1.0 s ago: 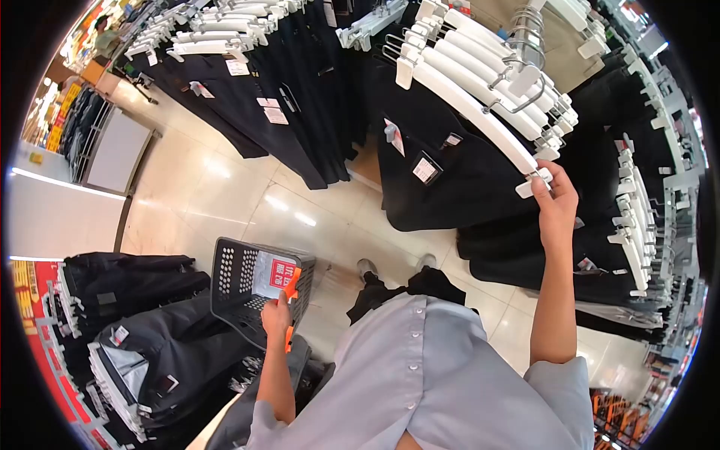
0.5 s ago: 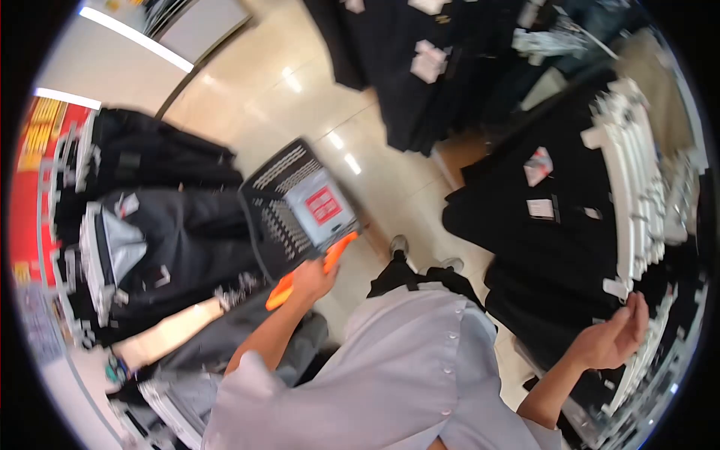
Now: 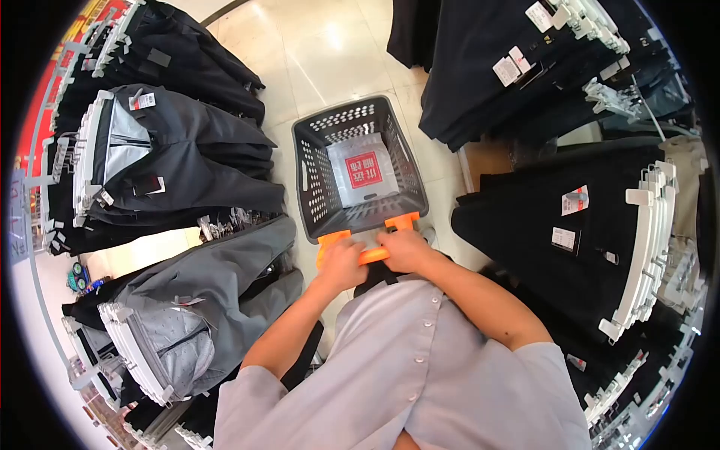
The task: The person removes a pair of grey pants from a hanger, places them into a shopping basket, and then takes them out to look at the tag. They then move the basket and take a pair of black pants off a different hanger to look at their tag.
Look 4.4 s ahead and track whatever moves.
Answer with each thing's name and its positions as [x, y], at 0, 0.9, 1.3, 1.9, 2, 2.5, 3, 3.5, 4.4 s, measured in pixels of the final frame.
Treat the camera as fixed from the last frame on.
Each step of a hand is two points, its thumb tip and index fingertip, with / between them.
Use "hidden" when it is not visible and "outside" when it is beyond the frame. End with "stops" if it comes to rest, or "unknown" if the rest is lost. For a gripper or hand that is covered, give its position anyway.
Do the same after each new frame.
dark grey shopping basket with orange handle: [358, 172] [359, 124] [356, 113] [362, 107] [384, 101] stops
black pants with tags: [546, 242] [546, 242] [546, 242] [546, 242] [546, 242] [546, 242] [528, 248] [516, 243] [513, 232]
left hand: [362, 262]/[361, 251] [265, 134]/[271, 130] [261, 91]/[267, 90] [305, 90]/[314, 90] [368, 105]/[371, 106] [614, 186]/[621, 158] [615, 194]/[621, 194] [602, 204]/[605, 205] [602, 288]/[608, 281]
right hand: [388, 259]/[382, 245] [283, 161]/[290, 158] [258, 123]/[274, 120] [524, 232]/[527, 232] [575, 263]/[579, 262] [656, 229]/[669, 221] [635, 205]/[646, 207] [648, 195]/[664, 192] [607, 310]/[615, 306]

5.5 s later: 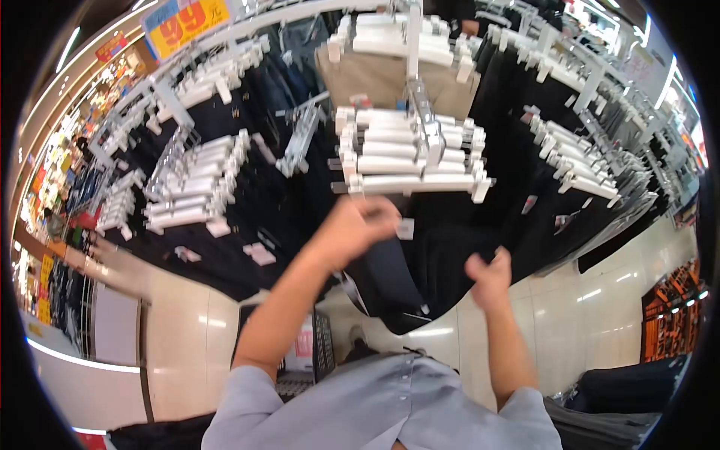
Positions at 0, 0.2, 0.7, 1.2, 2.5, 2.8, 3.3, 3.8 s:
black pants with tags: [425, 276] [428, 259] [441, 254] [438, 275] [440, 271] [439, 281] [457, 255] [470, 251]
left hand: [399, 226]/[398, 222] [331, 180]/[340, 189] [322, 317]/[358, 260] [347, 304]/[345, 308] [348, 316]/[349, 301] [324, 286]/[323, 270] [399, 321]/[379, 298] [372, 330]/[372, 319]
right hand: [464, 259]/[466, 240] [536, 226]/[517, 215] [540, 210]/[511, 206] [518, 228]/[494, 226] [518, 238]/[495, 233] [520, 242]/[495, 236] [484, 230]/[445, 233] [521, 201]/[486, 201]

